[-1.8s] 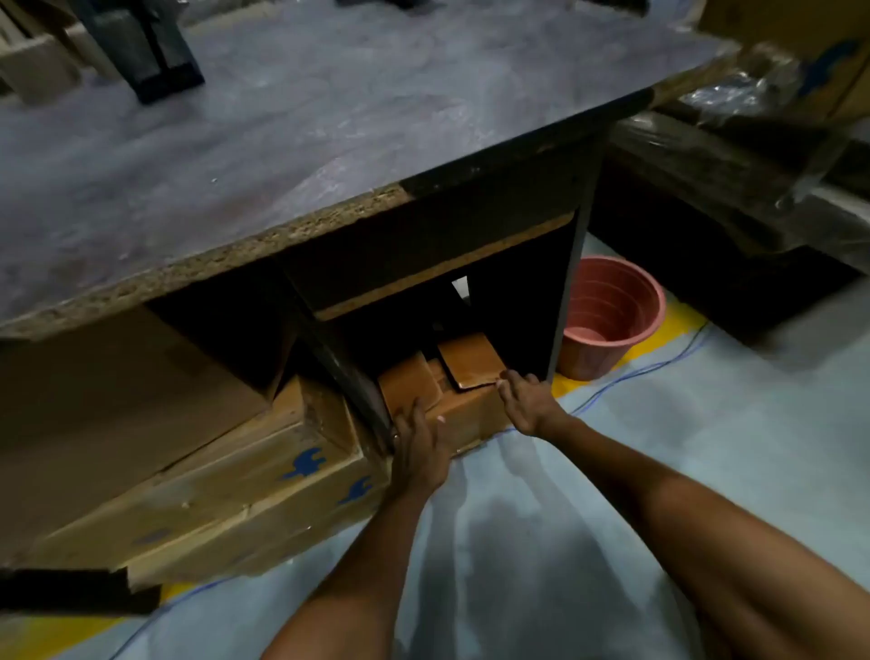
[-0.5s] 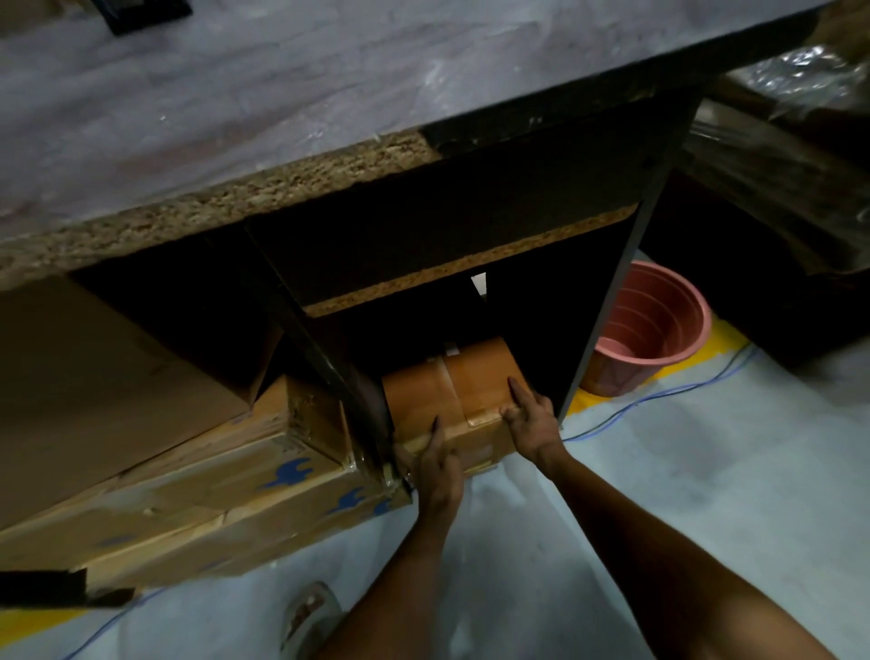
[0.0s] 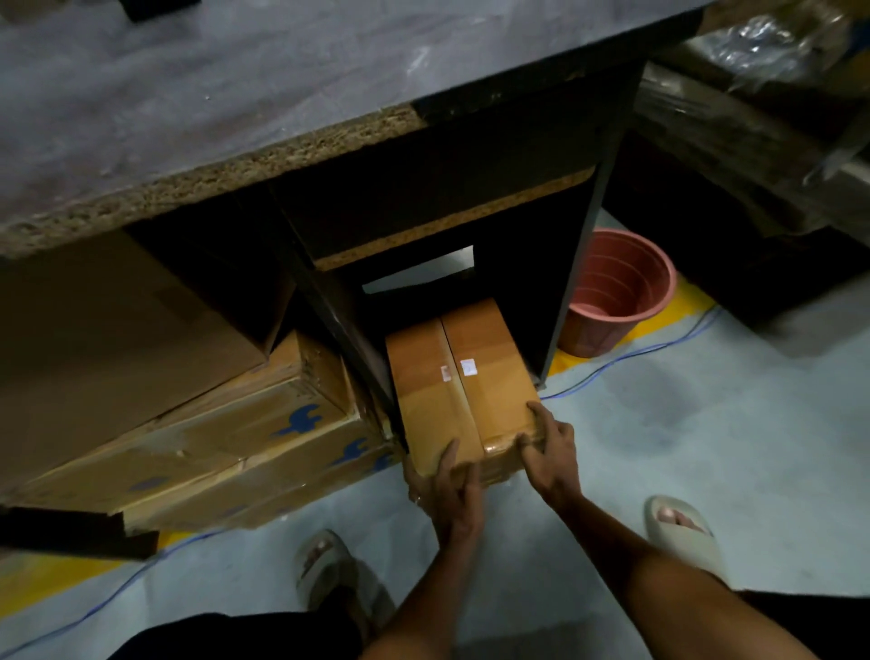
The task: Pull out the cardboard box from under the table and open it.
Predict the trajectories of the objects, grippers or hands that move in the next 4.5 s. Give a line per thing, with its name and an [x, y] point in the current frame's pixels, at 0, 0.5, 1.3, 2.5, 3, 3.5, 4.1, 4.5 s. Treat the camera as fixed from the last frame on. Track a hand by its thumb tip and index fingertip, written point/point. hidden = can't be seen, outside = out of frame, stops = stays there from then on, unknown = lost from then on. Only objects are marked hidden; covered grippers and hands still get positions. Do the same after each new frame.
small cardboard box: [465, 392] [462, 393] [489, 462] [509, 505] [512, 517] [510, 524] [514, 544] [514, 531]
left hand: [483, 465]/[463, 446] [456, 435]/[431, 399] [498, 553]/[455, 496] [502, 548]/[455, 500] [534, 566]/[458, 503] [518, 559]/[493, 501] [460, 571]/[442, 504] [442, 591]/[400, 524]
right hand: [521, 439]/[531, 407] [494, 413]/[513, 374] [534, 529]/[558, 469] [536, 534]/[557, 466] [533, 533]/[559, 473] [514, 534]/[531, 465] [595, 551]/[589, 490] [610, 523]/[616, 486]

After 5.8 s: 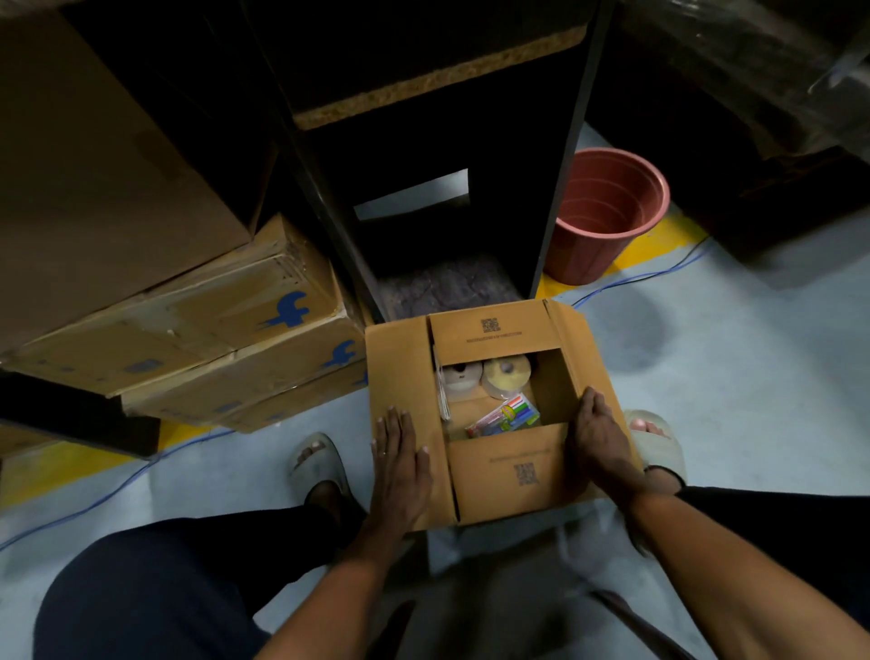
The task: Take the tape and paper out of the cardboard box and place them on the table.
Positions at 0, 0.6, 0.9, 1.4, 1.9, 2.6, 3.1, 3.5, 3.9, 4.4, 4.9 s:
small cardboard box: [495, 415] [505, 414] [507, 420] [504, 433] [505, 442] [506, 434] [508, 430] [511, 421] [506, 415] [505, 412] [502, 420]
left hand: [424, 449]/[404, 414] [424, 443]/[408, 415] [439, 440]/[434, 417] [475, 517]/[440, 453] [477, 545]/[457, 472] [491, 535]/[455, 455] [458, 429]/[425, 388] [435, 393]/[417, 355] [434, 383]/[418, 345] [437, 383]/[420, 347] [437, 384]/[422, 352]
right hand: [586, 426]/[603, 391] [537, 420]/[542, 417] [514, 428]/[533, 441] [547, 515]/[552, 493] [572, 538]/[564, 503] [549, 500]/[550, 485] [520, 448]/[517, 438] [503, 402]/[496, 356] [501, 364]/[495, 313] [482, 347]/[481, 296] [496, 322]/[487, 307]

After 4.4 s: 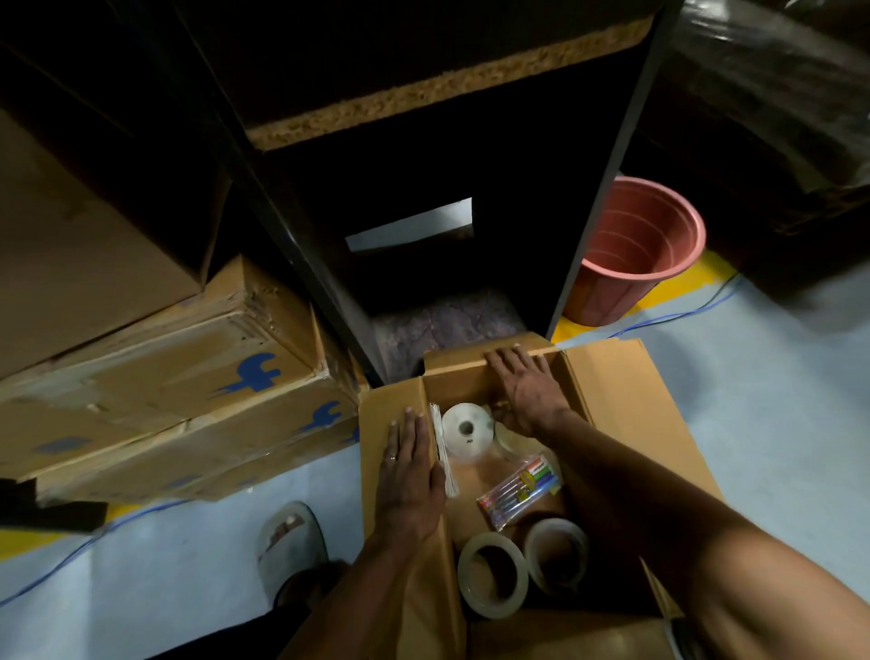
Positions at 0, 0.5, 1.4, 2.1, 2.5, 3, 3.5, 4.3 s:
white label roll: [466, 430] [466, 430] [466, 430] [469, 431] [474, 436] [480, 438] [475, 429] [4, 296]
yellow-topped label roll: [511, 433] [511, 433] [511, 433] [518, 429] [518, 428] [525, 417] [547, 395] [325, 235]
left hand: [439, 458]/[418, 412] [439, 460]/[421, 418] [501, 468]/[489, 423] [482, 462]/[461, 401] [483, 468]/[464, 413] [501, 474]/[470, 410] [514, 478]/[453, 396] outside
right hand: [494, 409]/[492, 347] [510, 379]/[499, 360] [515, 449]/[529, 408] [504, 455]/[529, 399] [520, 432]/[538, 407] [530, 430]/[540, 378] [538, 453]/[568, 363] unknown

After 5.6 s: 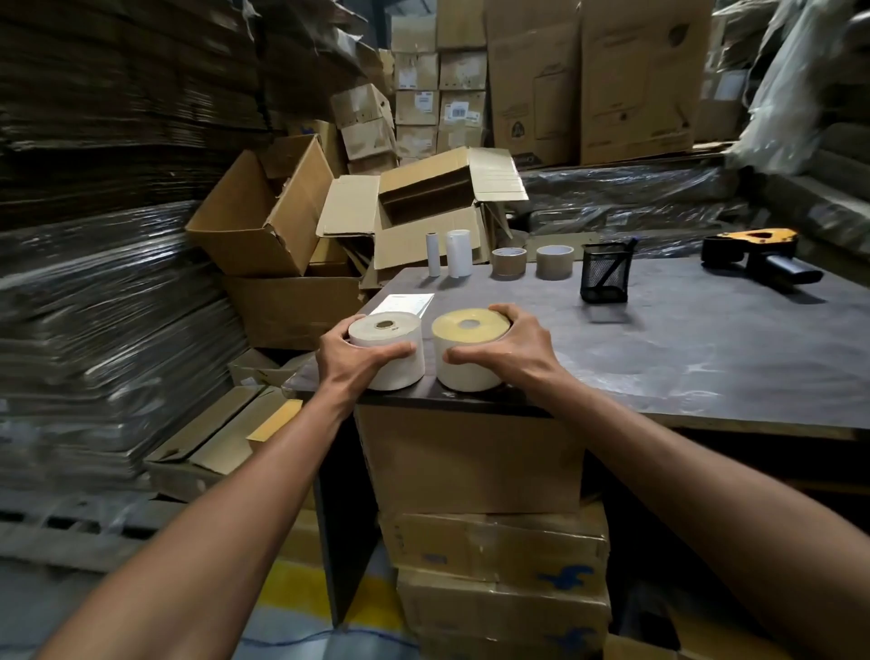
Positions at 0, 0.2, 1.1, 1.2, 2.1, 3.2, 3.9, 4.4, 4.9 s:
left hand: [413, 343]/[373, 321] [412, 348]/[372, 319] [409, 414]/[365, 389] [427, 439]/[398, 411] outside/[733, 643] outside outside outside outside
right hand: [447, 349]/[490, 305] [449, 350]/[495, 306] [516, 380]/[551, 342] [539, 398]/[567, 356] outside/[824, 645] outside outside outside outside

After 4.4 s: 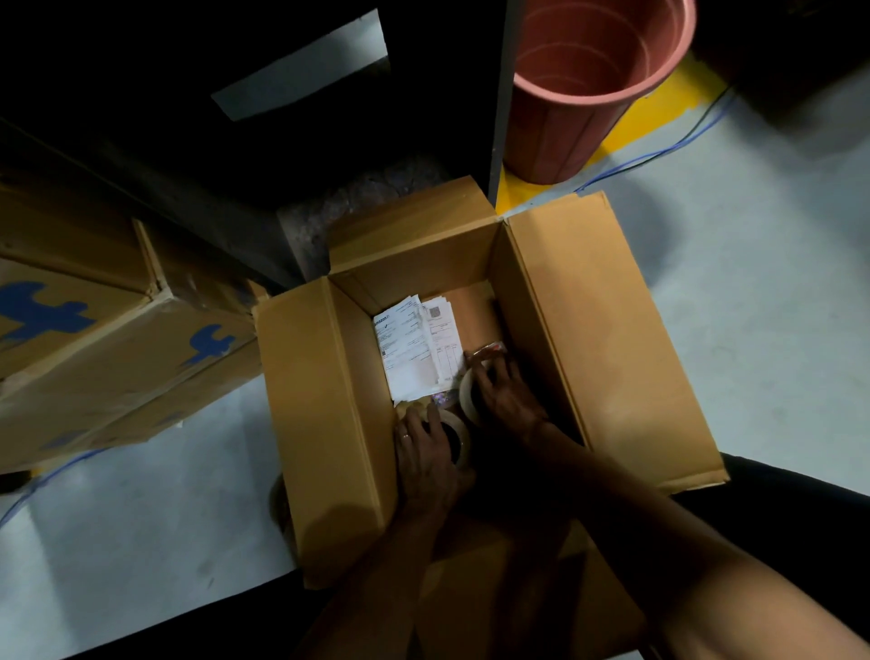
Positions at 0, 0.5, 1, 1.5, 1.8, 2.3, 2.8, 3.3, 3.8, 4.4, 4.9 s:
clear tape roll with brown core: [442, 441] [443, 435] [418, 384] [301, 366] [29, 303] hidden hidden hidden hidden hidden hidden
clear tape roll with white printed core: [487, 395] [484, 389] [467, 301] [500, 294] [414, 83] hidden hidden hidden hidden hidden hidden
left hand: [478, 460]/[427, 403] [470, 464]/[427, 394] [473, 446]/[386, 350] [384, 532]/[175, 340] unknown
right hand: [490, 391]/[493, 379] [488, 372]/[482, 350] [477, 361]/[475, 224] [473, 438]/[569, 165] unknown

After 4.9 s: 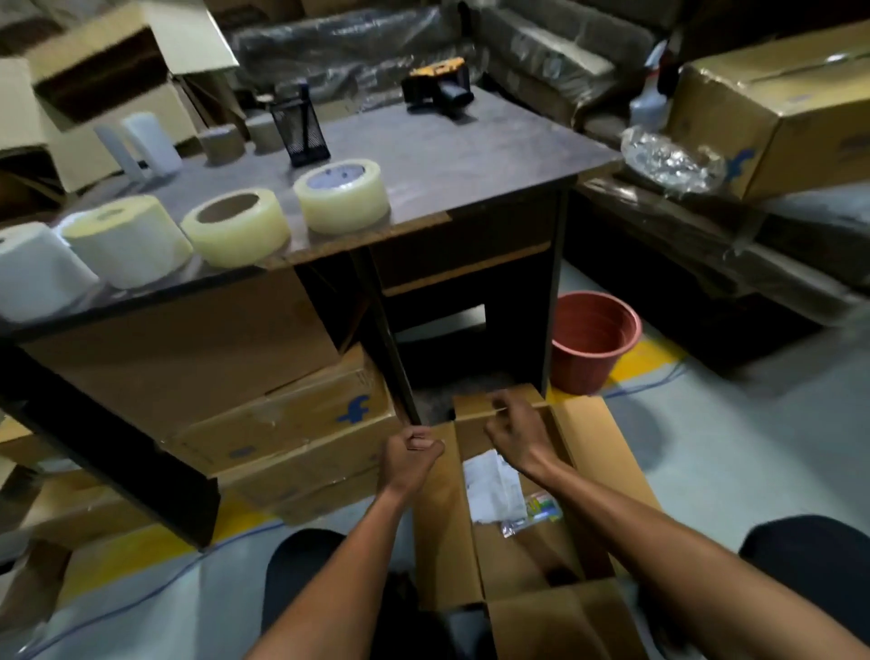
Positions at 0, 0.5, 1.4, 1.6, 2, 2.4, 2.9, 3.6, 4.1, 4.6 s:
stack of white printed papers: [493, 487] [493, 487] [493, 472] [491, 473] [489, 477] [500, 475] [519, 459] [524, 418] [536, 295] [475, 160]
left hand: [444, 453]/[435, 442] [513, 506]/[503, 494] [497, 503]/[484, 486] [501, 509]/[484, 496] [498, 510]/[484, 497] [496, 506]/[476, 482] [518, 470]/[499, 465] [508, 429]/[509, 413] [519, 309]/[517, 284] [458, 182]/[447, 152]
right hand: [491, 432]/[491, 411] [535, 499]/[543, 498] [495, 484]/[520, 475] [484, 484]/[514, 470] [495, 488]/[508, 474] [513, 485]/[529, 457] [539, 465]/[546, 441] [552, 425]/[539, 408] [575, 306]/[557, 279] [512, 159]/[493, 145]

